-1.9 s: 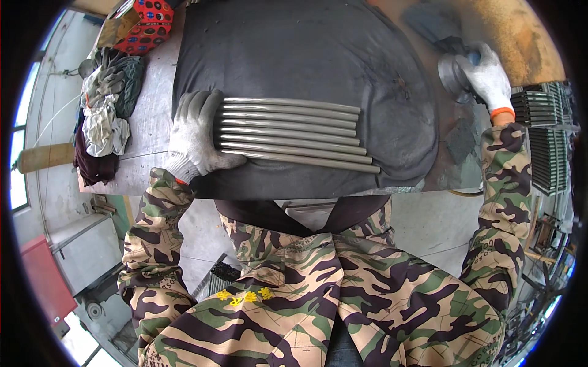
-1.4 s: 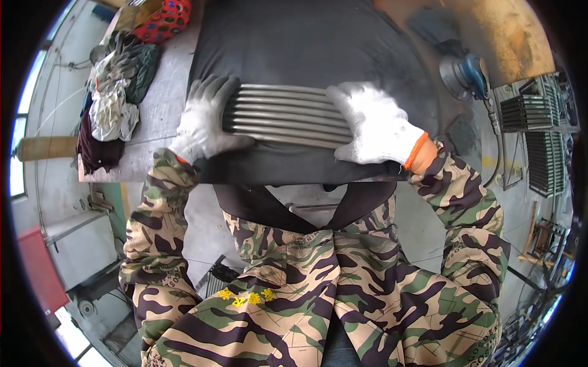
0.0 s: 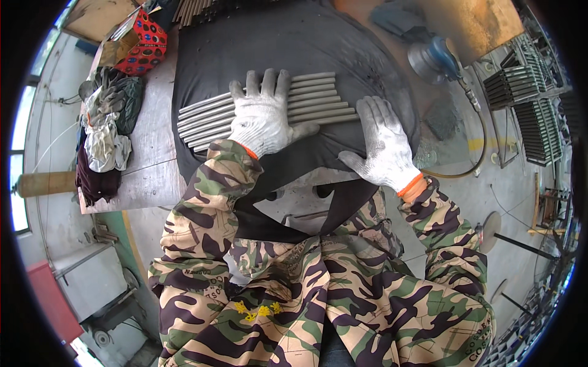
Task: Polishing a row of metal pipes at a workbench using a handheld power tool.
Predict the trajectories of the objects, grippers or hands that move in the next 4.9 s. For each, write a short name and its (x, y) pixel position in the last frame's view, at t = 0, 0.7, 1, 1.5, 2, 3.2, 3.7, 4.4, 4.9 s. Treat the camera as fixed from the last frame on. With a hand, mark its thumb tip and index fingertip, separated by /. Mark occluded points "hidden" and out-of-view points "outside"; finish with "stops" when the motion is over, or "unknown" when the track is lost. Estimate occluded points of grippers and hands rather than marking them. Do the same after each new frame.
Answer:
bundle of metal pipes: (266, 109) (269, 110) (272, 103) (272, 100) (273, 102) (290, 115) (291, 108) (286, 102) (286, 109)
dark square abrasive pad: (441, 119) (441, 119) (441, 119) (441, 119) (441, 119) (441, 119) (453, 144) hidden hidden
left hand: (308, 125)/(281, 72) (223, 127)/(201, 95) (236, 124)/(208, 90) (239, 131)/(209, 86) (242, 124)/(207, 84) (238, 145)/(204, 98) (242, 137)/(208, 93) (244, 122)/(216, 84) (238, 126)/(215, 90)
right hand: (344, 154)/(362, 102) (323, 115)/(318, 75) (322, 95)/(321, 57) (324, 104)/(323, 59) (321, 99)/(321, 53) (449, 10)/(451, 4) (455, 154)/(463, 128) (273, 97)/(265, 70) (265, 106)/(254, 74)

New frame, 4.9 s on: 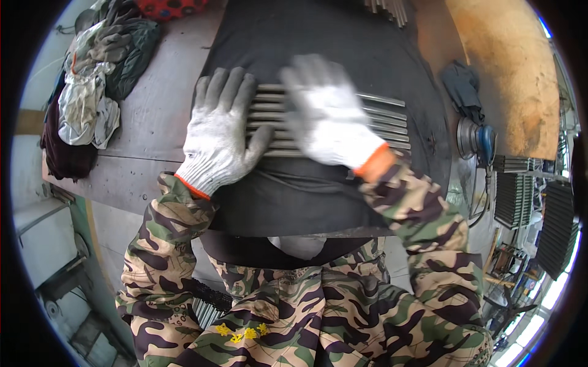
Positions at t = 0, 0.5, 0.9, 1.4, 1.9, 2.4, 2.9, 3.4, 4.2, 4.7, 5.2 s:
bundle of metal pipes: (317, 122) (312, 124) (321, 128) (316, 130) (304, 124) (302, 115) (313, 111) (302, 108) (290, 96) (312, 101) (306, 98)
left hand: (261, 126)/(247, 77) (251, 125)/(243, 76) (239, 130)/(234, 86) (242, 133)/(240, 88) (246, 126)/(238, 80) (236, 115)/(230, 75) (242, 103)/(235, 66) (272, 126)/(249, 74) (243, 129)/(226, 73) (241, 97)/(228, 62) (240, 97)/(226, 56)
right hand: (298, 112)/(297, 73) (377, 117)/(379, 81) (268, 126)/(266, 83) (291, 125)/(292, 87) (375, 121)/(381, 85) (306, 126)/(308, 90) (275, 132)/(272, 91) (365, 130)/(364, 92) (308, 120)/(291, 81) (242, 133)/(241, 86) (356, 137)/(351, 97)

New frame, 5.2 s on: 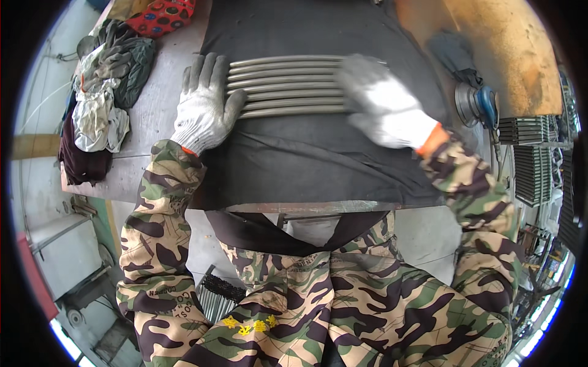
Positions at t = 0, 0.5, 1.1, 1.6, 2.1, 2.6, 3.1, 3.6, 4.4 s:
bundle of metal pipes: (301, 85) (293, 87) (279, 91) (310, 85) (304, 84) (305, 87) (305, 88) (315, 86) (306, 86)
dark square abrasive pad: hidden hidden (323, 88) hidden hidden hidden hidden hidden (417, 103)
left hand: (238, 93)/(220, 58) (232, 99)/(218, 63) (231, 98)/(218, 62) (225, 99)/(220, 65) (224, 92)/(218, 59) (220, 100)/(218, 69) (228, 101)/(221, 70) (227, 100)/(226, 70) (256, 118)/(226, 74)
right hand: (355, 116)/(341, 76) (353, 103)/(343, 64) (324, 107)/(320, 54) (260, 111)/(251, 71) (391, 93)/(398, 63) (241, 112)/(240, 81) (396, 88)/(404, 62) (254, 99)/(254, 73) (399, 112)/(409, 90)

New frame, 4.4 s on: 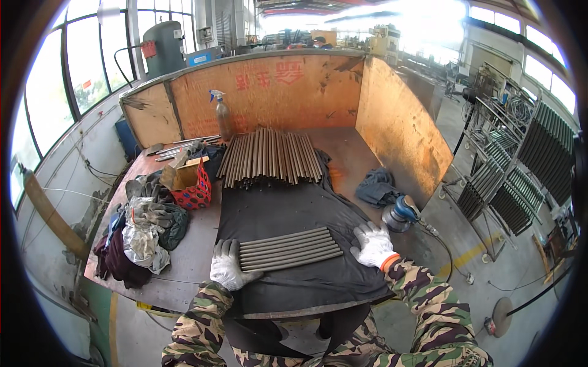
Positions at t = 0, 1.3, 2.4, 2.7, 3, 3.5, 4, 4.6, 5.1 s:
dark blue-grey rag: (377, 187) (378, 187) (268, 244) (261, 246) (305, 225) (280, 243) (291, 235) (284, 246) (306, 232)
left hand: (257, 272)/(236, 243) (254, 279)/(233, 247) (256, 264)/(234, 237) (242, 263)/(223, 239) (246, 263)/(231, 240) (250, 250)/(235, 231) (244, 254)/(229, 232) (241, 247)/(231, 230) (250, 243)/(237, 228)
right hand: (354, 250)/(357, 232) (370, 197)/(369, 194) (260, 263)/(255, 236) (250, 263)/(247, 242) (310, 239)/(311, 222) (271, 259)/(267, 235) (284, 251)/(284, 232) (245, 262)/(242, 240) (303, 247)/(296, 226)

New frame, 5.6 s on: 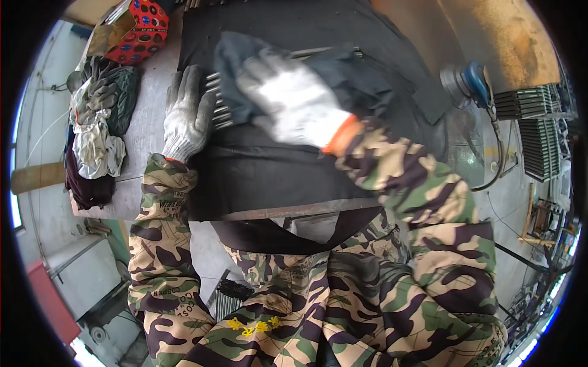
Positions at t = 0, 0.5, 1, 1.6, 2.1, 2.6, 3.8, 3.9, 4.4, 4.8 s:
bundle of metal pipes: (287, 83) (287, 82) (287, 83) (286, 87) (279, 91) (279, 91) (265, 76) (243, 73) (154, 79) (65, 211)
dark blue-grey rag: (296, 79) (316, 86) (299, 71) (376, 39) (412, 42) (412, 42) (412, 42) (412, 42) (412, 42) (405, 47)
left hand: (209, 96)/(197, 70) (215, 84)/(202, 63) (219, 98)/(200, 69) (231, 106)/(209, 75) (230, 121)/(205, 83) (220, 132)/(205, 84) (246, 116)/(230, 94) (240, 114)/(223, 92) (200, 146)/(190, 140) (165, 225)/(153, 214)
right hand: (259, 115)/(247, 76) (275, 130)/(251, 89) (294, 98)/(284, 60) (393, 64)/(387, 36) (356, 101)/(347, 48) (352, 107)/(337, 52) (313, 43)/(305, 7) outside unknown

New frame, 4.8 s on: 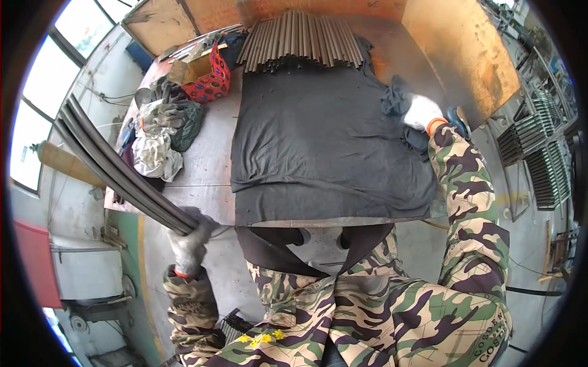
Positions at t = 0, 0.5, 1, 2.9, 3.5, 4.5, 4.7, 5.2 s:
bundle of metal pipes: (124, 179) (302, 104) (352, 165) (301, 215) (241, 327) (244, 311) (246, 321) (242, 312)
dark blue-grey rag: (402, 108) (376, 136) (389, 100) (425, 52) (290, 76) hidden hidden hidden
left hand: (206, 221)/(199, 210) (329, 186)/(325, 176) (342, 253)/(349, 235) (314, 291)/(308, 265) (280, 314)/(278, 314) (253, 312)/(257, 309) (252, 319)/(261, 317) (257, 315)/(266, 320)
right hand: (404, 115)/(409, 94) (355, 144)/(373, 100) (401, 90)/(375, 89) (430, 69)/(420, 58) (279, 103)/(267, 62) (322, 130)/(289, 119) (321, 142)/(289, 134) (313, 162)/(283, 158)

